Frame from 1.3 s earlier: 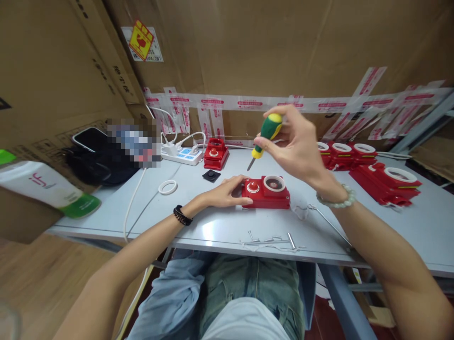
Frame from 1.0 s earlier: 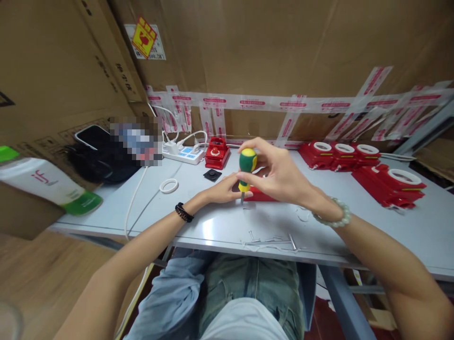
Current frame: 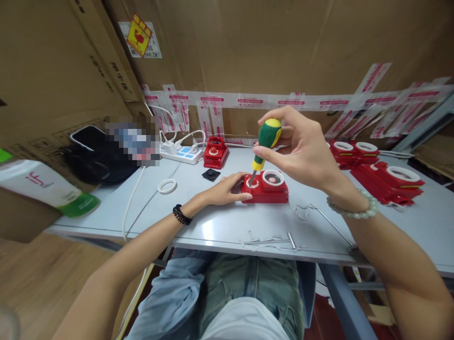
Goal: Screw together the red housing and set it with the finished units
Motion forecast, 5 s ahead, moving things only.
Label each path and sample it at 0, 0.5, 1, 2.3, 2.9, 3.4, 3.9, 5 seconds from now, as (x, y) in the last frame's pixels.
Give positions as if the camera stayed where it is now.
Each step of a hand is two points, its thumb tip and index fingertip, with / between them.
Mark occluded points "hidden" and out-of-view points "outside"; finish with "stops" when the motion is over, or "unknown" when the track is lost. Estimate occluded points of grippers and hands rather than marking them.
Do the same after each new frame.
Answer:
green and yellow screwdriver: (263, 148) (263, 149) (258, 155) (258, 158) (252, 161) (257, 159) (257, 159) (253, 159)
right hand: (251, 153)/(258, 128) (252, 151)/(258, 130) (250, 158)/(251, 136) (246, 154)/(252, 139) (245, 150)/(244, 138) (257, 151)/(246, 135) (256, 152)/(242, 137) (253, 158)/(240, 137)

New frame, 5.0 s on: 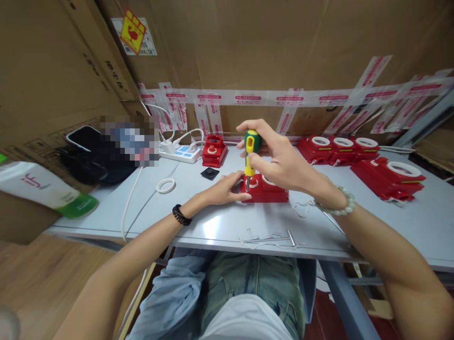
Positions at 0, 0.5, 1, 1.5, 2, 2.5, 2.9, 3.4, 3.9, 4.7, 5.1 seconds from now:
green and yellow screwdriver: (250, 157) (248, 159) (251, 159) (252, 159) (252, 159) (253, 161) (256, 160) (253, 161) (254, 163) (253, 160) (356, 122)
right hand: (250, 155)/(237, 135) (243, 155)/(237, 138) (241, 160)/(241, 139) (242, 160)/(245, 140) (242, 160)/(241, 140) (245, 166)/(245, 146) (249, 161)/(242, 136) (238, 159)/(249, 149) (248, 172)/(247, 158) (239, 161)/(248, 148) (319, 123)/(342, 105)

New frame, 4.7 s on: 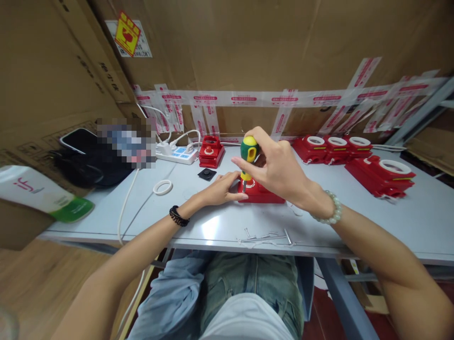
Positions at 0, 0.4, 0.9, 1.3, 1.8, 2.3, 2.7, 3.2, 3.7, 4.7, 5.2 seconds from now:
green and yellow screwdriver: (248, 161) (341, 123) (331, 167) (326, 169) (332, 166) (316, 165) (311, 166) (313, 164) (315, 164) (311, 165) (296, 174)
red housing with white ring: (261, 192) (259, 187) (255, 187) (255, 187) (255, 186) (254, 186) (251, 182) (252, 182) (252, 182) (250, 182) (248, 187)
left hand: (247, 196)/(246, 181) (246, 196)/(245, 177) (246, 201)/(245, 173) (245, 200)/(245, 173) (246, 200)/(246, 172) (258, 201)/(260, 171) (250, 194)/(249, 166) (250, 195)/(250, 167) (250, 194)/(249, 166) (249, 195)/(248, 167) (248, 200)/(249, 173)
right hand: (234, 161)/(242, 149) (308, 124)/(328, 106) (326, 151)/(331, 150) (318, 154)/(324, 153) (323, 148)/(330, 147) (317, 140)/(324, 144) (320, 140)/(325, 143) (327, 136)/(331, 141) (330, 135)/(333, 142) (330, 137)/(331, 142) (299, 154)/(306, 156)

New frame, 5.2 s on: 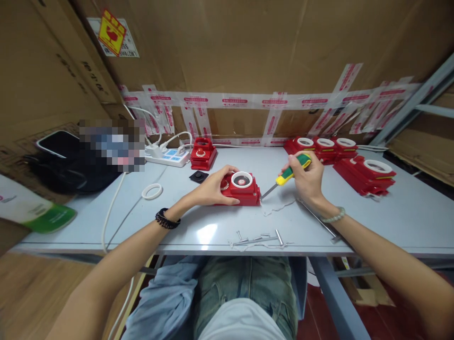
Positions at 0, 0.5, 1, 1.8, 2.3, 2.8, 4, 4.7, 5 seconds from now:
green and yellow screwdriver: (286, 176) (289, 175) (286, 176) (297, 174) (287, 184) (287, 195) stops
left hand: (240, 202)/(241, 175) (240, 203)/(242, 176) (240, 204)/(242, 176) (250, 204)/(258, 184) (243, 201)/(247, 174) (239, 200)/(244, 172) stops
right hand: (289, 155)/(295, 157) (290, 155)/(297, 157) (288, 157)/(295, 159) (295, 154)/(303, 157) (286, 189)/(287, 183) (291, 201)/(286, 196) (291, 202)/(288, 195) (288, 200)/(288, 196) (286, 200)/(288, 202)

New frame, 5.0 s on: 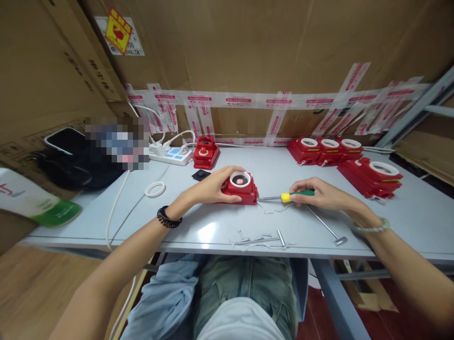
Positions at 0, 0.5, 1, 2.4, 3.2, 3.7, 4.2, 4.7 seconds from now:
green and yellow screwdriver: (288, 197) (287, 197) (287, 198) (285, 198) (334, 218) (319, 217) (300, 186) (319, 167)
red housing with white ring: (238, 189) (238, 189) (237, 189) (235, 189) (235, 189) (233, 184) (241, 176) (278, 192)
small metal hammer on a string: (322, 222) (322, 222) (322, 222) (322, 222) (322, 222) (304, 205) (273, 196) hidden
left hand: (241, 200)/(246, 173) (240, 199)/(246, 173) (240, 200)/(246, 173) (251, 202)/(255, 202) (249, 201)/(254, 200) (246, 196)/(251, 195) (251, 190)/(258, 190) (285, 210)/(294, 213)
right hand: (289, 200)/(291, 203) (288, 202)/(289, 202) (286, 203)/(289, 202) (283, 202)/(285, 201) (327, 229)/(327, 218) (321, 224)/(318, 222) (297, 195)/(297, 191) (311, 178)/(310, 173)

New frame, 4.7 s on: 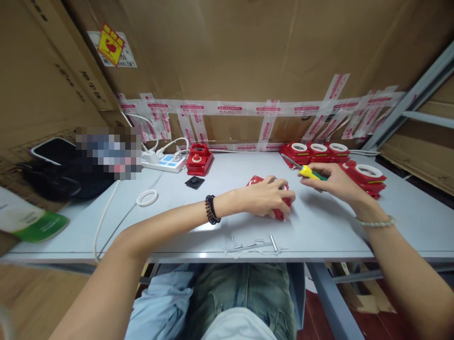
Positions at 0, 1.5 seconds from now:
red housing with white ring: (269, 196) (301, 184)
left hand: (276, 214)/(285, 218) (218, 186)/(222, 180)
right hand: (299, 182)/(298, 177) (299, 185)/(315, 181)

